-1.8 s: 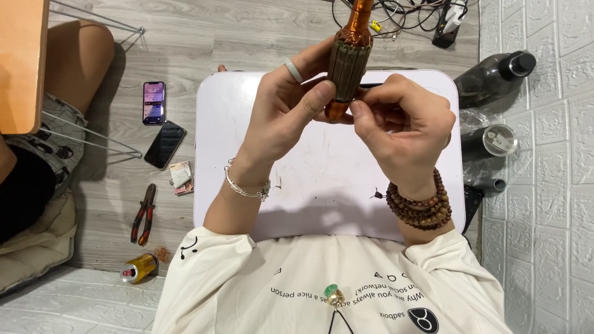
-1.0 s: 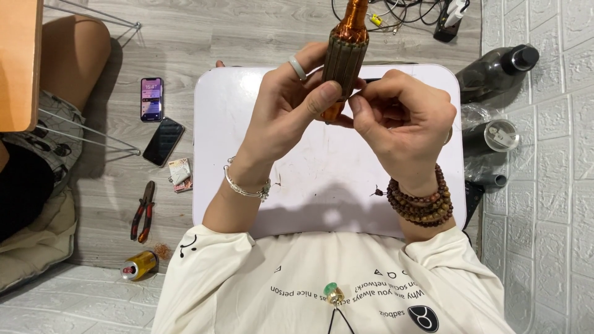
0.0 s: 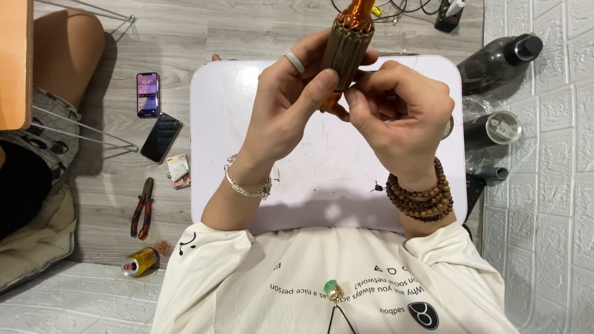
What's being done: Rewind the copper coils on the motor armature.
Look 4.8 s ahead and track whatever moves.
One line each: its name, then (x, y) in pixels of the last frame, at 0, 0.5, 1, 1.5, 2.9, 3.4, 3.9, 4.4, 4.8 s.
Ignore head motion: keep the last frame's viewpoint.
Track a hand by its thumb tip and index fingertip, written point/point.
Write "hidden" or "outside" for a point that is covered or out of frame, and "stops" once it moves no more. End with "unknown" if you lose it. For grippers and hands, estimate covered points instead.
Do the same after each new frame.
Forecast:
left hand: (329, 75)/(347, 32) (340, 75)/(348, 32) (322, 61)/(346, 27) (337, 68)/(352, 28) (323, 65)/(348, 31) (334, 72)/(345, 32) (313, 59)/(342, 30) (330, 68)/(346, 26) (316, 63)/(347, 31)
right hand: (351, 87)/(361, 98) (347, 90)/(355, 101) (342, 89)/(356, 101) (344, 90)/(356, 99) (342, 92)/(356, 101) (349, 86)/(354, 93) (346, 89)/(357, 99) (345, 93)/(352, 97) (343, 89)/(347, 95)

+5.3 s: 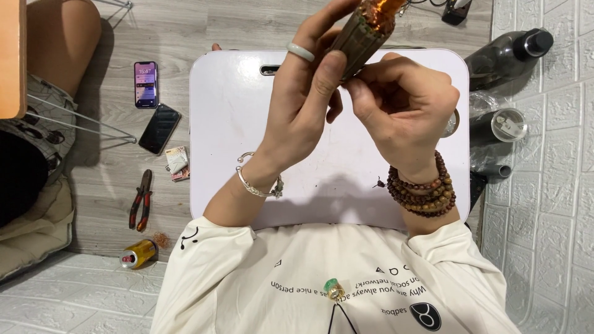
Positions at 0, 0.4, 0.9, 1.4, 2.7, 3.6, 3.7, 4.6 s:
motor armature with copper windings: (358, 43) (355, 42) (354, 40) (348, 43) (347, 59) (348, 62) (347, 60) (349, 57)
left hand: (336, 55)/(348, 2) (336, 58)/(352, 8) (333, 49)/(347, 2) (345, 65)/(353, 11) (317, 46)/(354, 27) (323, 60)/(353, 37) (331, 72)/(353, 36) (323, 49)/(360, 40)

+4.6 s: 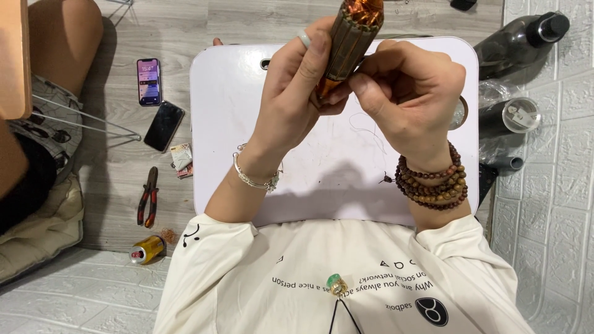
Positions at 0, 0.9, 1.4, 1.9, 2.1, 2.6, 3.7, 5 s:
motor armature with copper windings: (348, 46) (346, 31) (344, 32) (344, 32) (350, 29) (341, 28) (350, 24) (349, 27)
thin copper wire strand: (355, 74) (356, 66) (356, 64) (355, 62) (354, 61) (352, 60) (356, 57) hidden
left hand: (320, 39)/(360, 28) (326, 32)/(351, 4) (342, 47)/(359, 23) (321, 27)/outside (333, 34)/outside (333, 29)/(351, 1) (333, 32)/outside (337, 34)/outside
right hand: (355, 73)/(368, 81) (354, 65)/(367, 76) (356, 64)/(370, 72) (352, 61)/(361, 71) (352, 59)/(370, 70) (351, 59)/(363, 67) (355, 56)/(366, 67) (361, 60)/(371, 66)

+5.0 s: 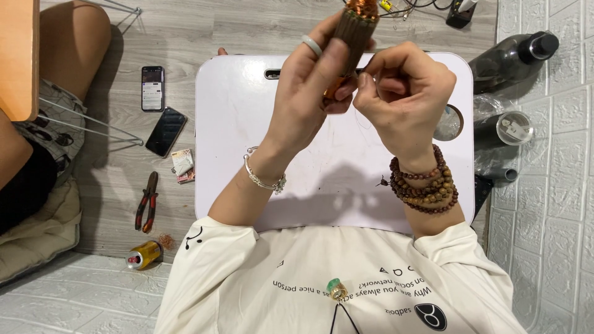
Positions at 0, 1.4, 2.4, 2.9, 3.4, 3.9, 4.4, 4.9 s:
left hand: (340, 47)/(357, 12) (351, 54)/(351, 17) (355, 66)/(358, 15) (347, 56)/(349, 9) (339, 56)/(347, 13) (329, 49)/(350, 17) (344, 65)/(348, 21) (323, 49)/(348, 19)

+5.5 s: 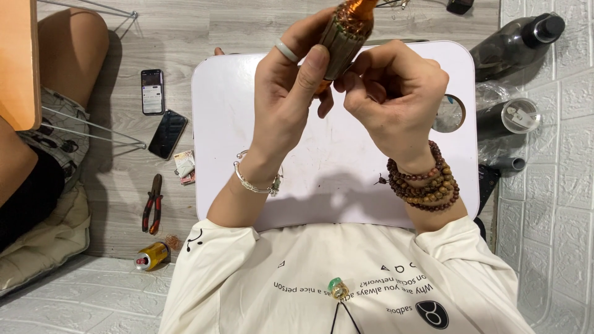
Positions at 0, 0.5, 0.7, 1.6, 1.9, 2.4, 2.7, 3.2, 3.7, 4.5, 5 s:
motor armature with copper windings: (341, 47) (333, 42) (333, 46) (328, 49) (333, 46) (324, 50) (333, 51) (323, 51) (330, 48) (333, 45) (325, 46)
left hand: (320, 53)/(336, 17) (336, 61)/(339, 18) (329, 58)/(337, 20) (332, 62)/(342, 27) (319, 50)/(337, 25) (330, 64)/(336, 26) (322, 62)/(327, 14) (335, 71)/(330, 11) (322, 57)/(325, 18) (334, 64)/(325, 8) (305, 47)/(334, 40)

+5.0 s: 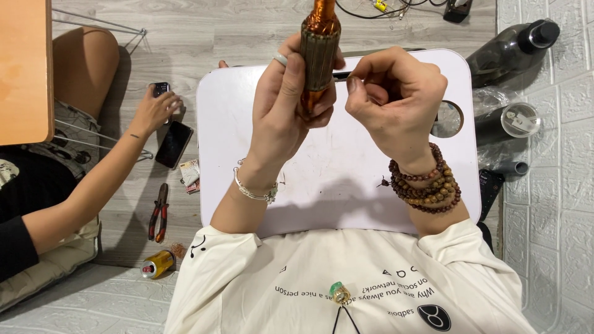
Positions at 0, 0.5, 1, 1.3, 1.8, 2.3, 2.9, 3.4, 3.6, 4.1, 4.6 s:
motor armature with copper windings: (318, 58) (325, 62) (317, 62) (312, 62) (317, 59) (321, 64) (311, 52) (322, 68) (315, 69) (315, 66) (314, 57)
left hand: (299, 58)/(327, 52) (319, 76)/(326, 36) (294, 58)/(337, 30) (312, 76)/(333, 31) (292, 56)/(335, 37) (321, 79)/(338, 40) (297, 60)/(320, 42) (299, 58)/(341, 43) (317, 79)/(337, 46) (308, 74)/(337, 51) (294, 60)/(328, 33)
right hand: (353, 78)/(355, 79) (359, 78)/(362, 78) (358, 75)/(360, 78) (355, 75)/(361, 77) (359, 74)/(363, 76) (360, 72)/(365, 74) (361, 75)/(366, 74) (361, 74)/(364, 74) (358, 75)/(363, 75) (365, 73)/(368, 73) (363, 71)/(368, 73)

